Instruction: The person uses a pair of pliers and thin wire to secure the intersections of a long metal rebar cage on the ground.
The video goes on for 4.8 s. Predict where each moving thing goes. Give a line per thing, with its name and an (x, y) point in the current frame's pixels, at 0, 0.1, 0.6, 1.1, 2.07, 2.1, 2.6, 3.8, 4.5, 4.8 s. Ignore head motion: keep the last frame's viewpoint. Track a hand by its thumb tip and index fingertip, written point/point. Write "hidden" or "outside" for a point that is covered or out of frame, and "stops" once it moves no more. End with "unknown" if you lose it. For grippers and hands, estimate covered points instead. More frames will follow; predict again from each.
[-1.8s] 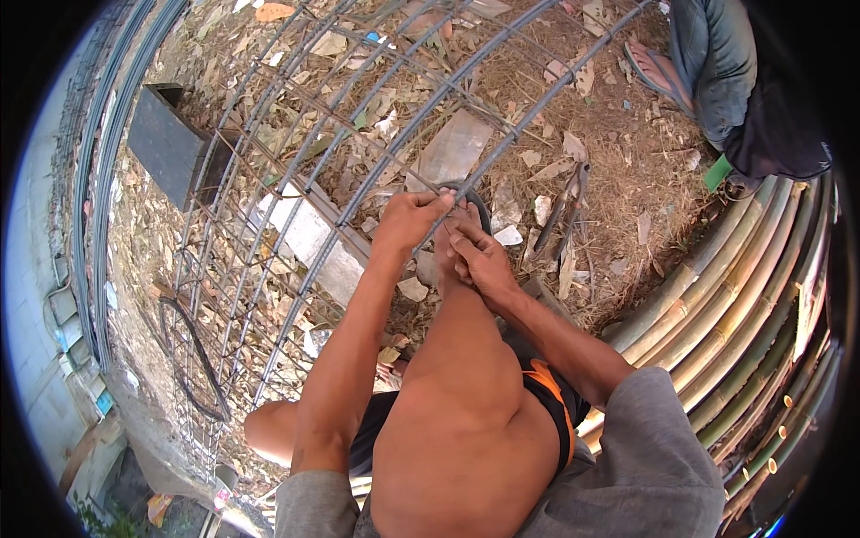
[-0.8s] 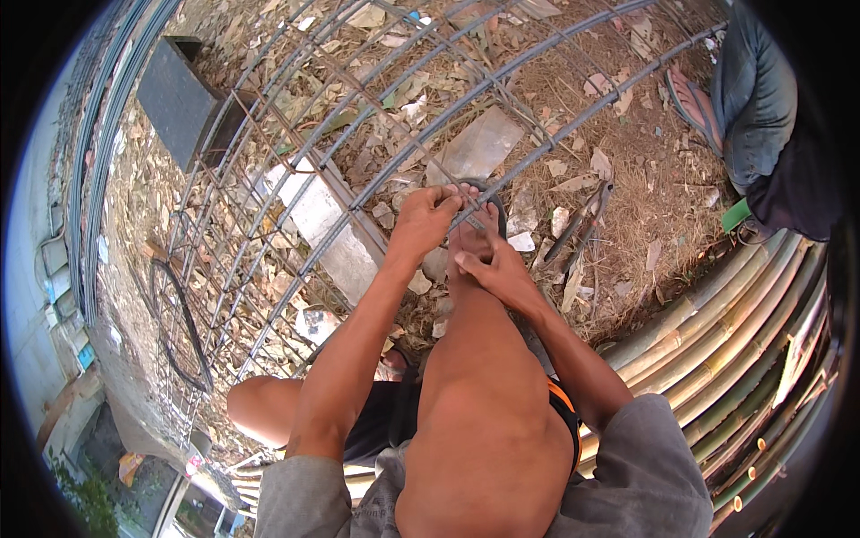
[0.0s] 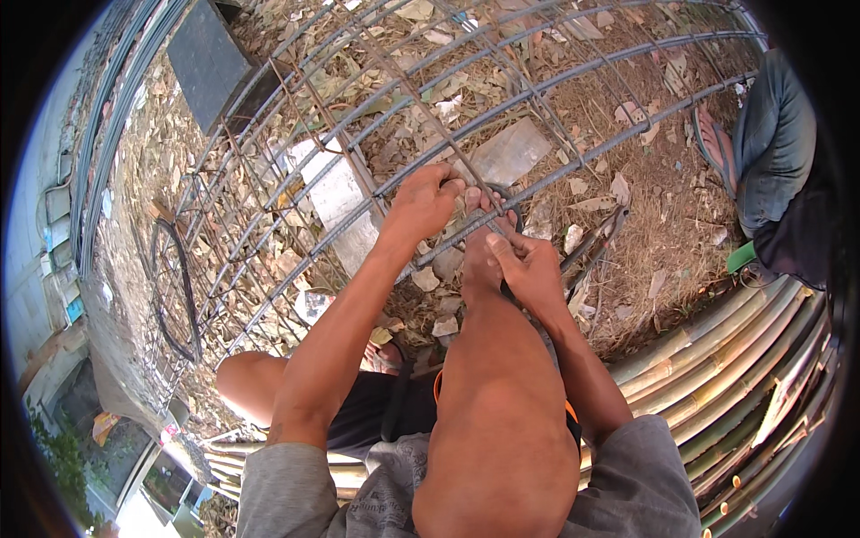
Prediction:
metal pliers: (598, 242) (598, 242) (598, 242) (598, 242) (600, 239) (599, 241) (595, 241) (542, 267) (543, 260) (549, 253)
short piece of tie wire: (489, 222) (492, 215) (499, 216) (511, 211) (504, 212) (503, 212) (502, 208) (509, 214) (505, 210) (501, 211)
left hand: (464, 188)/(460, 184) (458, 185)/(452, 176) (533, 256)/(526, 248) (505, 209)/(495, 210) (498, 215)/(491, 206) (497, 214)/(490, 206) (499, 211)/(489, 204) (504, 204)/(495, 202) (504, 197)/(485, 219) (501, 198)/(487, 218)
right hand: (492, 242)/(492, 252) (503, 226)/(500, 239) (508, 203)/(502, 218) (522, 217)/(525, 221) (575, 244)/(608, 242) (575, 245)/(606, 242) (599, 282)/(603, 242) (544, 299)/(543, 271) (566, 289)/(562, 302) (571, 301)/(585, 247)

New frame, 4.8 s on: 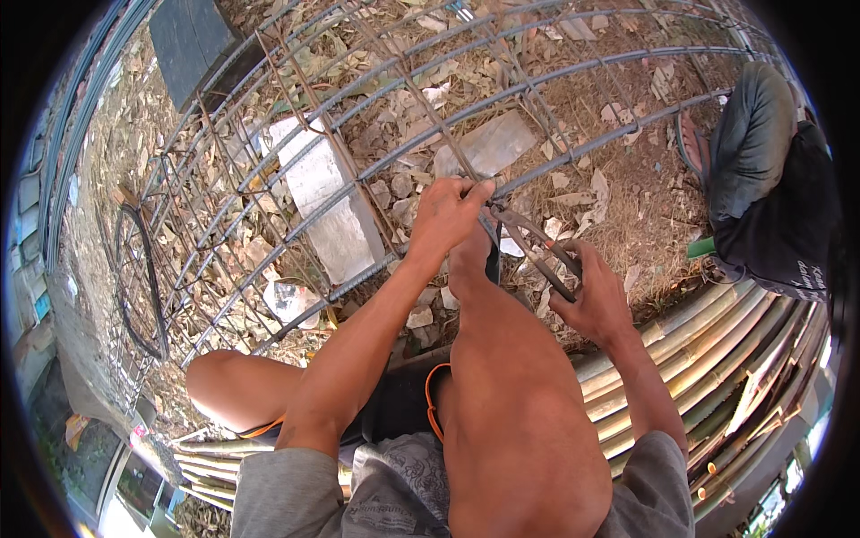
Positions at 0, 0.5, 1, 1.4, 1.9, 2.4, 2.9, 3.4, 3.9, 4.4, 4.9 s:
metal pliers: (535, 245) (533, 251) (539, 240) (534, 246) (533, 235) (539, 259) (531, 247) (589, 226) stops
short piece of tie wire: hidden hidden hidden hidden hidden hidden hidden (528, 234) (495, 214) (484, 214) (498, 205)
left hand: (491, 187)/(473, 207) (492, 182)/(474, 204) (494, 185)/(475, 204) (493, 186)/(476, 204) (494, 188)/(478, 198) (495, 250)/(482, 222) (500, 239)/(496, 234) (501, 234)/(500, 229) (463, 191)/(471, 180) (455, 200)/(471, 201) (480, 224)/(485, 214)
right hand: (555, 293)/(570, 240) (548, 290)/(540, 293) (563, 274)/(581, 238) (533, 297)/(547, 259) (557, 268)/(575, 238) (547, 287)/(536, 299) (527, 282)/(519, 267) (555, 252)/(557, 234) (517, 228)/(513, 217) (510, 233)/(508, 213) (523, 206)/(518, 200)

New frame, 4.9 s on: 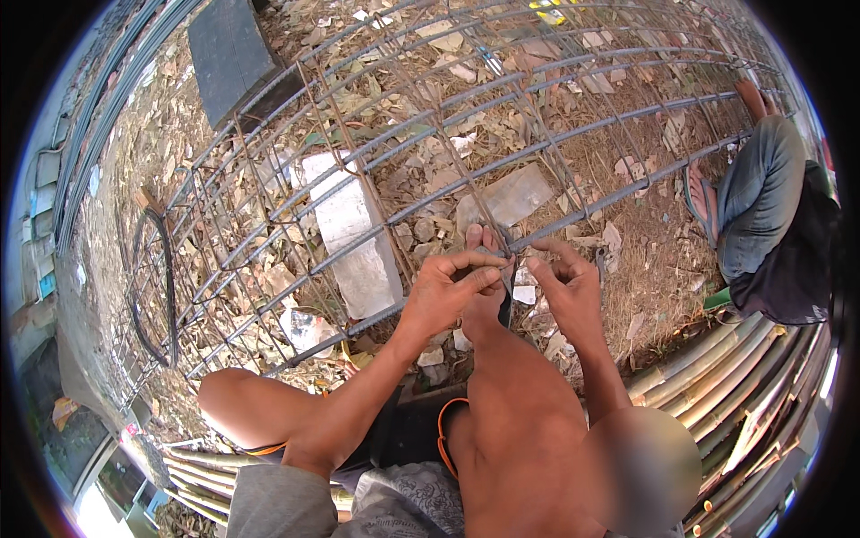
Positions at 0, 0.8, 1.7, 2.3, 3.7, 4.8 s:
short piece of tie wire: (513, 258) (467, 158) (467, 157) (474, 176) (474, 172) (458, 186)
left hand: (496, 275)/(501, 266) (468, 172)/(458, 187) (465, 166)/(459, 190) (467, 168)/(463, 193) (470, 165)/(457, 191) (464, 176)/(448, 188)
right hand: (537, 260)/(532, 254) (488, 130)/(488, 126) (482, 131)/(480, 126) (490, 189)/(490, 187) (485, 181)/(497, 180) (440, 213)/(449, 189)

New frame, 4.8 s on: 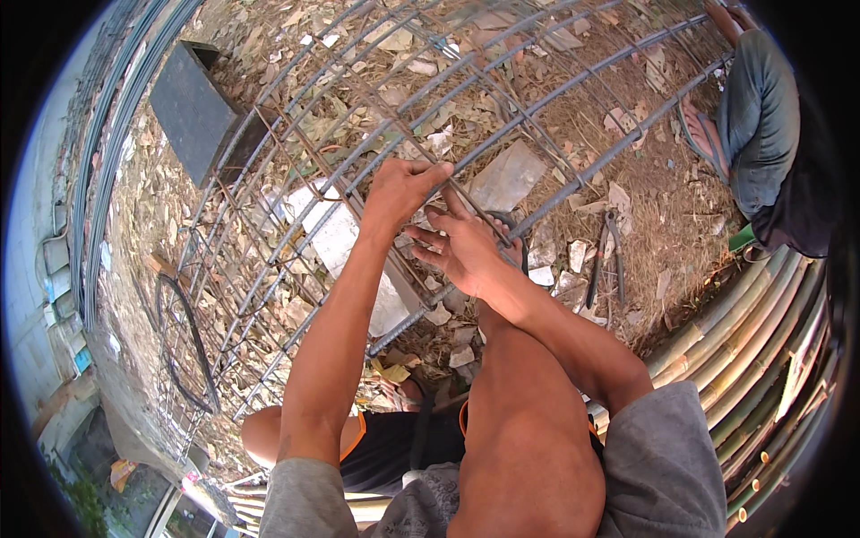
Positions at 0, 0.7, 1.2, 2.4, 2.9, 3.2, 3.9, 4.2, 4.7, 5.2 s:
metal pliers: (607, 256) (607, 256) (607, 256) (607, 256) (607, 256) (601, 263) (362, 243) (363, 230) (384, 218) (371, 242)
short piece of tie wire: (445, 183) (430, 196) (451, 174) (458, 180) (465, 172) (462, 172) (470, 165) (465, 172) (472, 168) (472, 167)
left hand: (447, 172)/(436, 187) (420, 167)/(414, 166) (463, 210)/(439, 165) (453, 185)/(448, 180) (462, 182)/(454, 180) (460, 186)/(452, 184) (467, 179)/(461, 181) stops
right hand: (431, 216)/(438, 188) (440, 234)/(435, 216) (461, 173)/(467, 177) (471, 184)/(471, 177) (615, 247)/(640, 233) (610, 268)/(627, 243) (606, 159)/(538, 125) (579, 141)/(509, 121) (574, 142)/(540, 123) (569, 188)/(564, 143)

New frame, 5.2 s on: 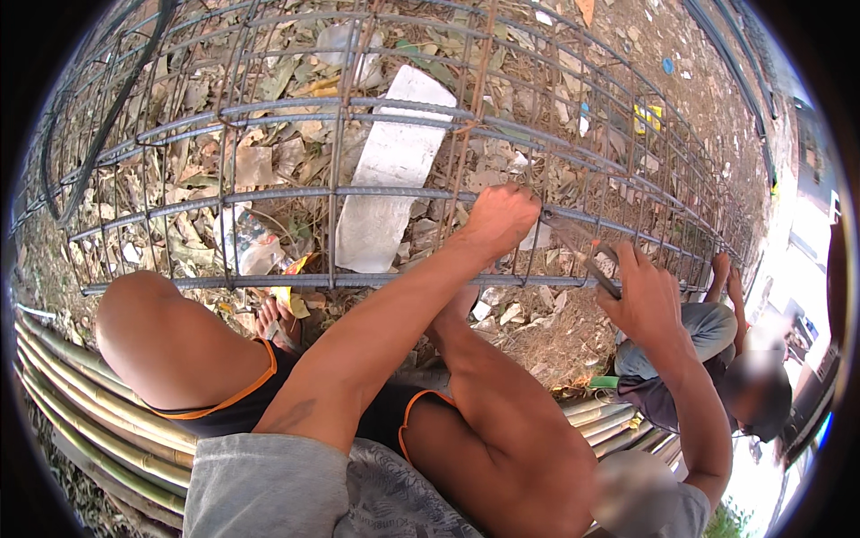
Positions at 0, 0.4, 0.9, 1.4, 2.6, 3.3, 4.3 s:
metal pliers: (586, 252) (590, 255) (586, 241) (587, 242) (590, 241) (600, 269) (625, 301)
right hand: (599, 292)/(615, 267) (612, 278)/(619, 276) (614, 274)/(628, 249) (615, 268)/(622, 263) (621, 271)/(632, 251) (626, 274)/(629, 234) (627, 262)/(636, 226)

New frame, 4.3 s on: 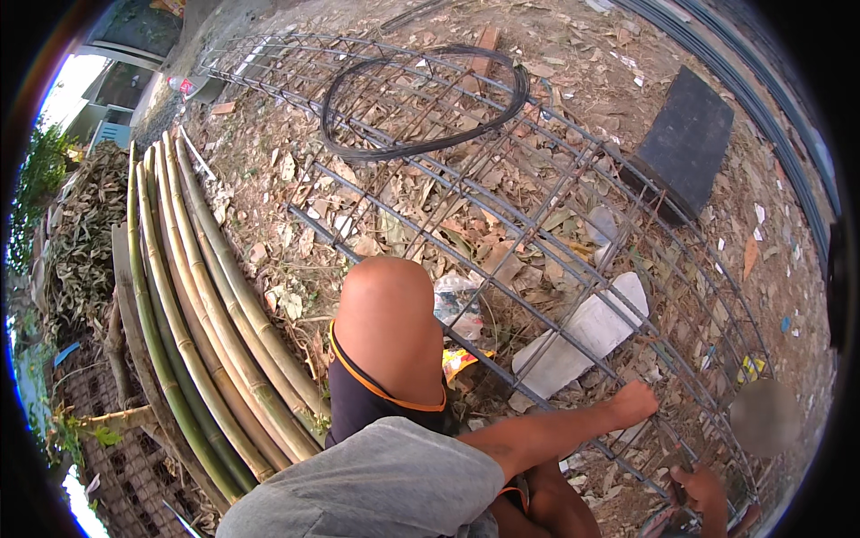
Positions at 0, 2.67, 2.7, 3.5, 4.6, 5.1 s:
coiled bundle of black tie wire: (423, 102) hidden hidden (611, 394) (602, 366) (565, 357)
blue plastic string: hidden hidden hidden (751, 331) (700, 324) (647, 355)

